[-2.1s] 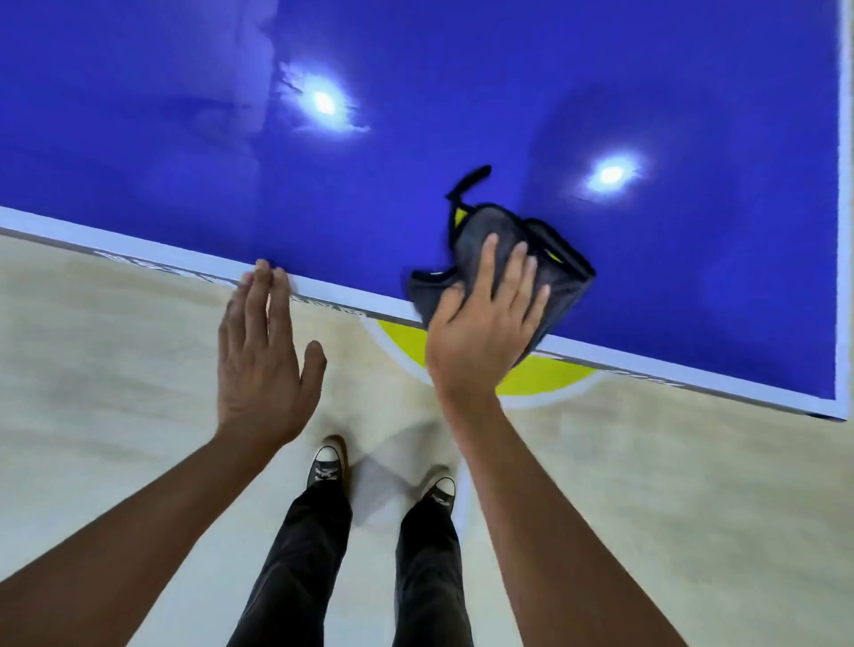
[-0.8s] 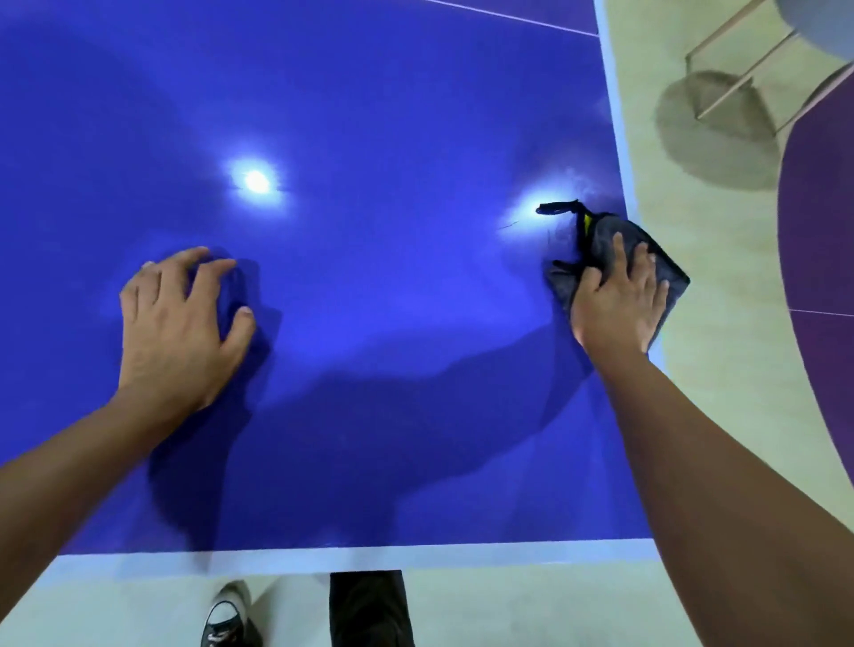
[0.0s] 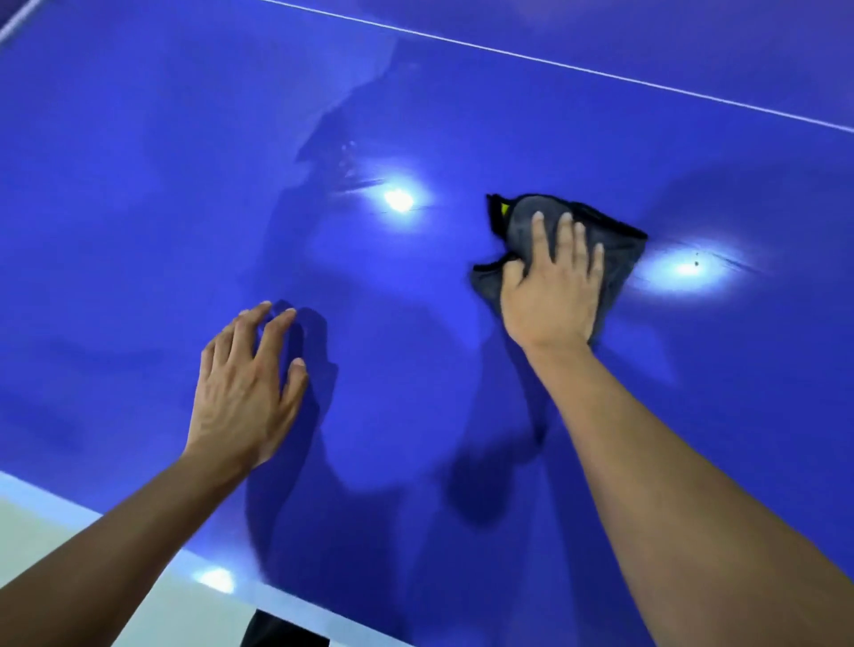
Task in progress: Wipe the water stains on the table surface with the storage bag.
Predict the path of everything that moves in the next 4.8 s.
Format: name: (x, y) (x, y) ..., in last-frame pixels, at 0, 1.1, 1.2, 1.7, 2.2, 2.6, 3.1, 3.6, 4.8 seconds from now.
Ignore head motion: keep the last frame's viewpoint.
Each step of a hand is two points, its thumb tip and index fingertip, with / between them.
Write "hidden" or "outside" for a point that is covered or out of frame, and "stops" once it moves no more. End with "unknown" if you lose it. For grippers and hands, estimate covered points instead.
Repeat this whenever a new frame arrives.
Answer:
dark grey cloth storage bag with yellow lining: (558, 260) (233, 441) (220, 462) (180, 470) (134, 446) (253, 247) (375, 40) (351, 50) (35, 430)
left hand: (296, 361)/(282, 318) (50, 447)/(66, 402) (22, 473)/(46, 422) outside/(6, 400) outside/(42, 311) (152, 197)/(172, 164) (172, 160)/(182, 121) (168, 160)/(184, 127) (31, 265)/(66, 238)
right hand: (519, 266)/(546, 222) (186, 455)/(215, 393) (174, 484)/(201, 420) (144, 492)/(161, 425) (100, 452)/(126, 393) (220, 249)/(244, 205) (342, 41)/(365, 16) (322, 54)/(337, 24) outside/(37, 370)

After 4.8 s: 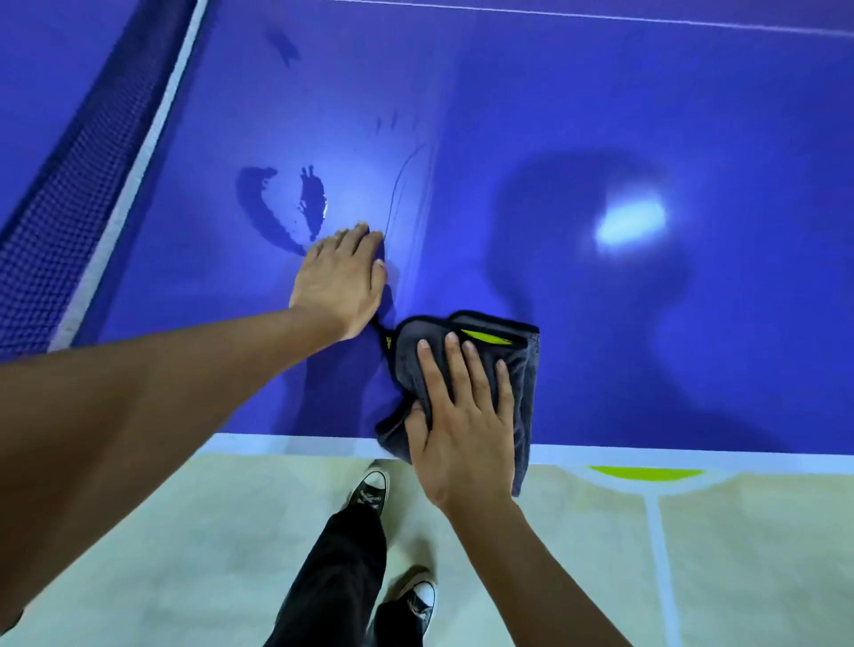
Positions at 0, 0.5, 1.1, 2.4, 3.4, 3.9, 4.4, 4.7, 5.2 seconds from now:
dark grey cloth storage bag with yellow lining: (462, 396) (432, 273) (445, 46) (367, 224) (324, 196) (367, 41) (310, 19) (275, 70) (208, 280)
left hand: (375, 259)/(373, 235) (350, 171)/(349, 169) (351, 74)/(358, 68) (223, 267)/(220, 234) (211, 154)/(215, 135) (228, 122)/(228, 97) (231, 123)/(230, 97) (209, 118)/(221, 119) (108, 308)/(122, 282)
right hand: (423, 403)/(431, 347) (396, 280)/(399, 235) (419, 49)/(426, 24) (330, 234)/(341, 197) (291, 205)/(299, 160) (342, 49)/(357, 18) (286, 25)/(283, 2) (253, 84)/(243, 56) (163, 307)/(164, 263)

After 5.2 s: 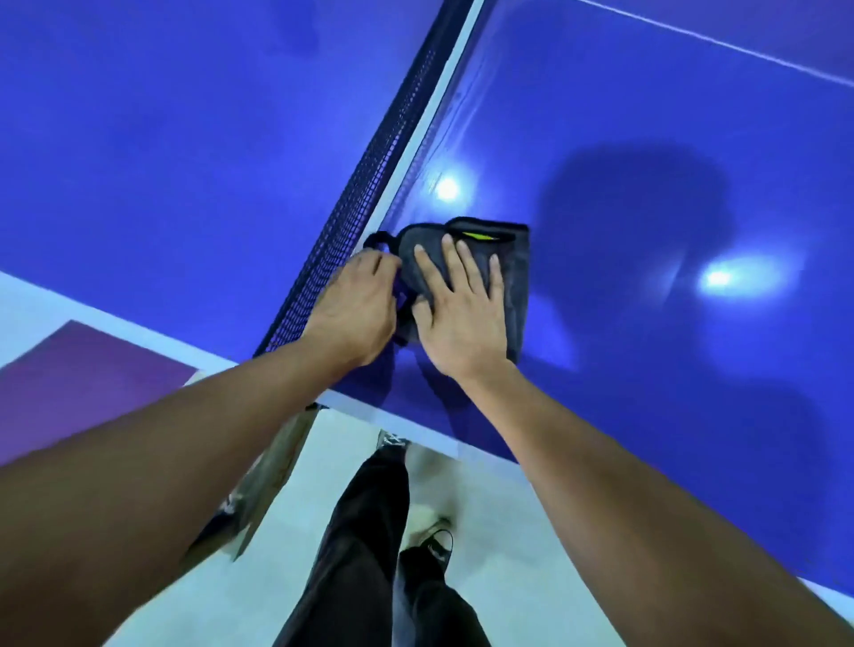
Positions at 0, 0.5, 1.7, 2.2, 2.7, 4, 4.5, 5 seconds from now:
dark grey cloth storage bag with yellow lining: (463, 285) (417, 373) (521, 18) (740, 74) (790, 87) (748, 122) (512, 95) outside
left hand: (386, 291)/(392, 265) (323, 286)/(341, 259) (505, 120)/(502, 116) (537, 146)/(534, 120) (535, 139)/(532, 115) (521, 148)/(523, 126) (501, 204)/(504, 181) (501, 204)/(499, 181)
right hand: (424, 300)/(424, 255) (372, 395)/(361, 349) (493, 13)/outside (710, 65)/(734, 44) (758, 68)/(794, 57) (722, 116)/(743, 96) (495, 107)/(493, 71) (838, 212)/outside

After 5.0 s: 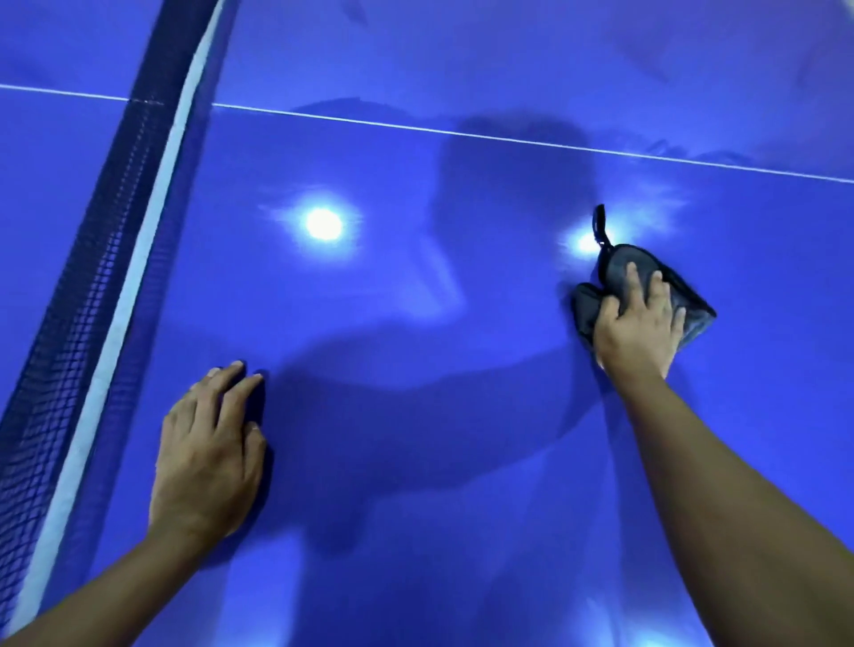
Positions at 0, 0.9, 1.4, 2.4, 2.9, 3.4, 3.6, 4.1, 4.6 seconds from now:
dark grey cloth storage bag with yellow lining: (638, 300) (483, 362) (376, 361) (671, 434) (286, 476) (502, 513) (726, 589) (201, 550) outside
left hand: (248, 424)/(248, 381) (229, 557)/(226, 491) (226, 561)/(222, 494) (199, 646)/(178, 585) outside outside outside outside outside
right hand: (615, 302)/(637, 270) (459, 375)/(469, 324) (339, 384)/(355, 328) (645, 448)/(659, 399) (246, 523)/(256, 446) (478, 543)/(484, 476) (695, 604)/(715, 542) (143, 599)/(159, 517) outside

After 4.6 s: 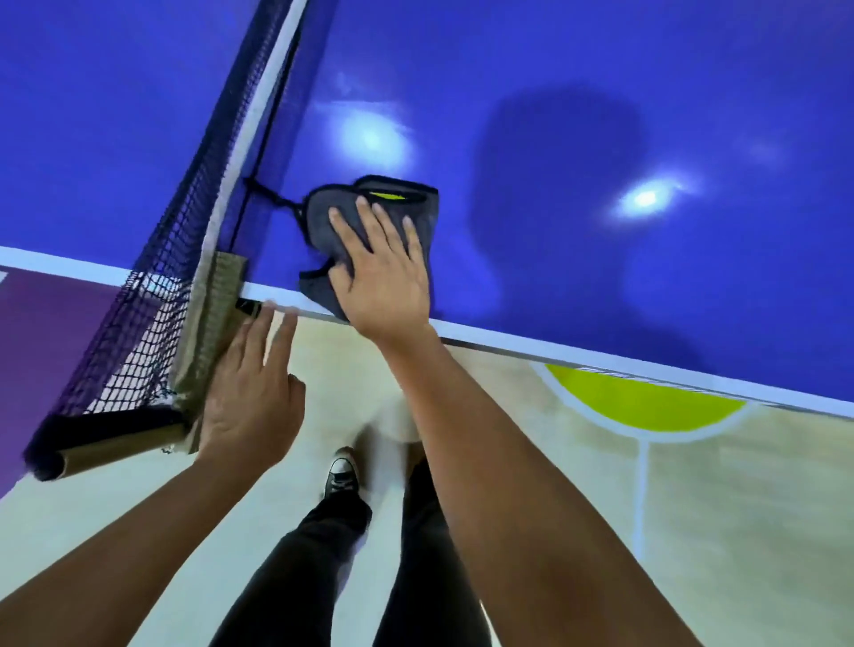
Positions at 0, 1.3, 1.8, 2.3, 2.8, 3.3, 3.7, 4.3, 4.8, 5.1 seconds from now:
dark grey cloth storage bag with yellow lining: (370, 244) (383, 47) (531, 146) (695, 259) (746, 96) (711, 216) (620, 306) (357, 281) (454, 343) (395, 426)
left hand: (285, 376)/(284, 312) (331, 292)/(322, 242) (405, 288)/(404, 243) (546, 282)/(547, 247) (543, 284)/(545, 246) (548, 284)/(552, 242) (374, 337)/(364, 285) (279, 355)/(275, 298) (291, 416)/(280, 372) (227, 520)/(218, 472)
right hand: (349, 264)/(349, 219) (353, 55)/(365, 17) (507, 157)/(519, 118) (665, 262)/(690, 230) (725, 93)/(745, 73) (688, 223)/(707, 188) (585, 310)/(614, 279) (328, 321)/(329, 260) (445, 383)/(432, 336) (421, 444)/(390, 408)

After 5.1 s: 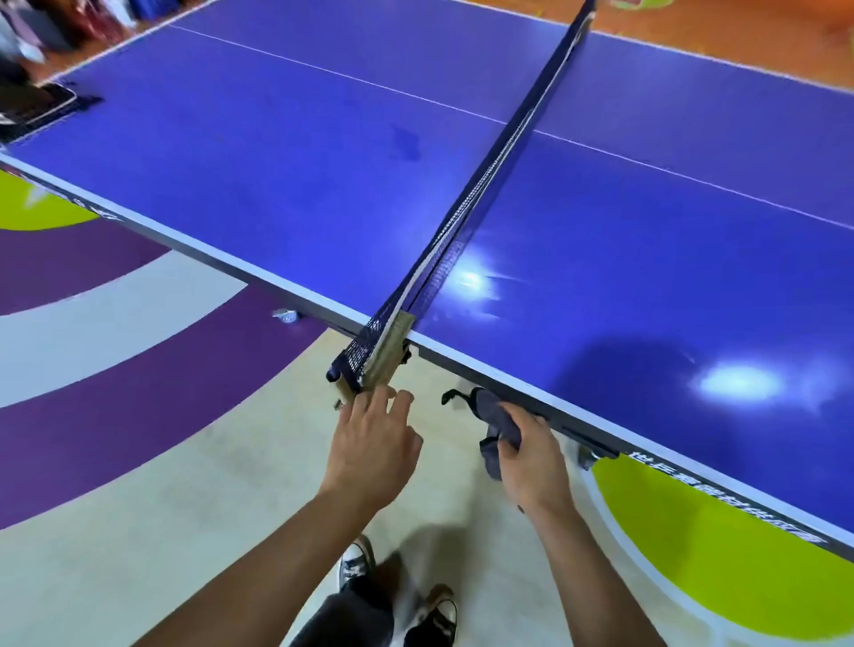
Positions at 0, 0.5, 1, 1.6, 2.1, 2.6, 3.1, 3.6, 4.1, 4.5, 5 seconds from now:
dark grey cloth storage bag with yellow lining: (499, 427) (384, 320) (318, 259) (393, 207) (400, 235) (427, 208) (487, 138) (494, 128) (449, 182) (410, 225) (346, 290)
left hand: (402, 438)/(401, 413) (294, 358)/(304, 348) (246, 305)/(263, 303) (304, 252)/(309, 258) (335, 222)/(343, 226) (370, 170)/(376, 167) (383, 168)/(384, 156) (383, 170)/(384, 155) (383, 171)/(385, 156) (367, 196)/(376, 185) (314, 253)/(329, 245)
right hand: (514, 443)/(498, 415) (382, 330)/(385, 304) (323, 274)/(324, 241) (373, 215)/(401, 196) (384, 233)/(412, 219) (415, 208)/(433, 194) (476, 133)/(491, 126) (481, 122)/(494, 116) (434, 177)/(452, 168) (394, 220)/(414, 210) (326, 289)/(350, 272)

